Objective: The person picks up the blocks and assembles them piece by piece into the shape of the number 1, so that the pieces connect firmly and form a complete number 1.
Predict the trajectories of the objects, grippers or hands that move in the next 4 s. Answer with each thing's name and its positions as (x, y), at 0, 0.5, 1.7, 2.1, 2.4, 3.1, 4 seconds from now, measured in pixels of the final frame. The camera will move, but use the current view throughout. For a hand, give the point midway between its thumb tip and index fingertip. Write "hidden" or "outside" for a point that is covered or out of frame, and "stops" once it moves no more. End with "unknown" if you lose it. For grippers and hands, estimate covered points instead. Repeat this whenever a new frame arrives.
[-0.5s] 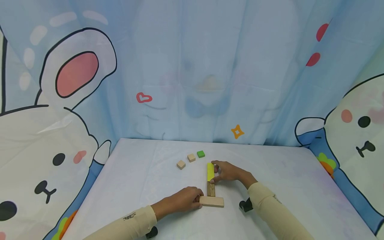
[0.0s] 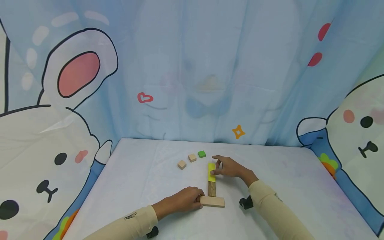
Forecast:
right hand: (222, 164) (220, 158) (215, 153) stops

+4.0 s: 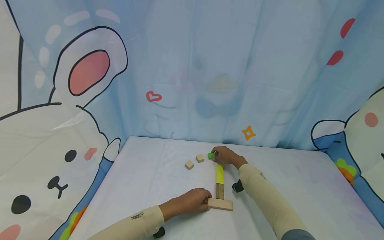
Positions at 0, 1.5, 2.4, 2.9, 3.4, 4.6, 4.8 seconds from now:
green cube: (211, 156) (215, 157) (218, 158) (220, 158) (223, 159) stops
right hand: (222, 156) (227, 157) (230, 158) (232, 158) (234, 160) stops

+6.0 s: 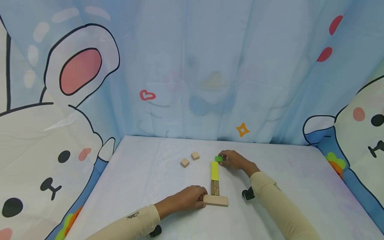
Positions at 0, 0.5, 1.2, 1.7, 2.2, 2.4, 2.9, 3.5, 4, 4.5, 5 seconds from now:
left hand: (217, 197) (215, 188) (205, 159) (204, 154) (203, 155) stops

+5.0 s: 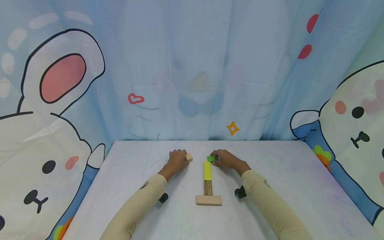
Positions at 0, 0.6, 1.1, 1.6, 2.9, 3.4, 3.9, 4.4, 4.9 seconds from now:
small wooden cube: (189, 157) (191, 157) (193, 157) (196, 157) (200, 157) (202, 157) stops
left hand: (198, 157) (200, 158) (202, 158) (205, 158) (209, 157) (210, 157) stops

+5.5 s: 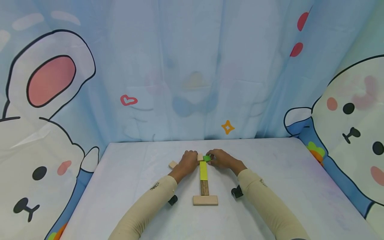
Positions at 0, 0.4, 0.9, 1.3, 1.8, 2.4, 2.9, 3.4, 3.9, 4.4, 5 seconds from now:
left hand: (208, 157) (209, 158) (209, 158) (209, 158) (209, 159) (206, 158) (202, 157) (198, 159) (193, 159) (188, 160) (184, 163)

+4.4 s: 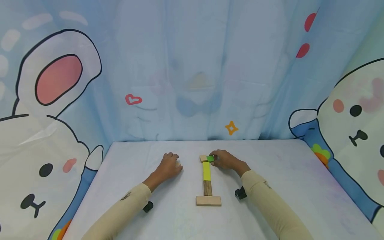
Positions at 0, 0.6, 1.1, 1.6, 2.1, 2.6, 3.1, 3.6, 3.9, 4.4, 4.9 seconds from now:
small wooden cube: hidden (177, 164) (177, 165) (177, 164) (177, 165) (177, 165) (179, 164) (181, 163) (182, 162) (185, 162) (187, 162)

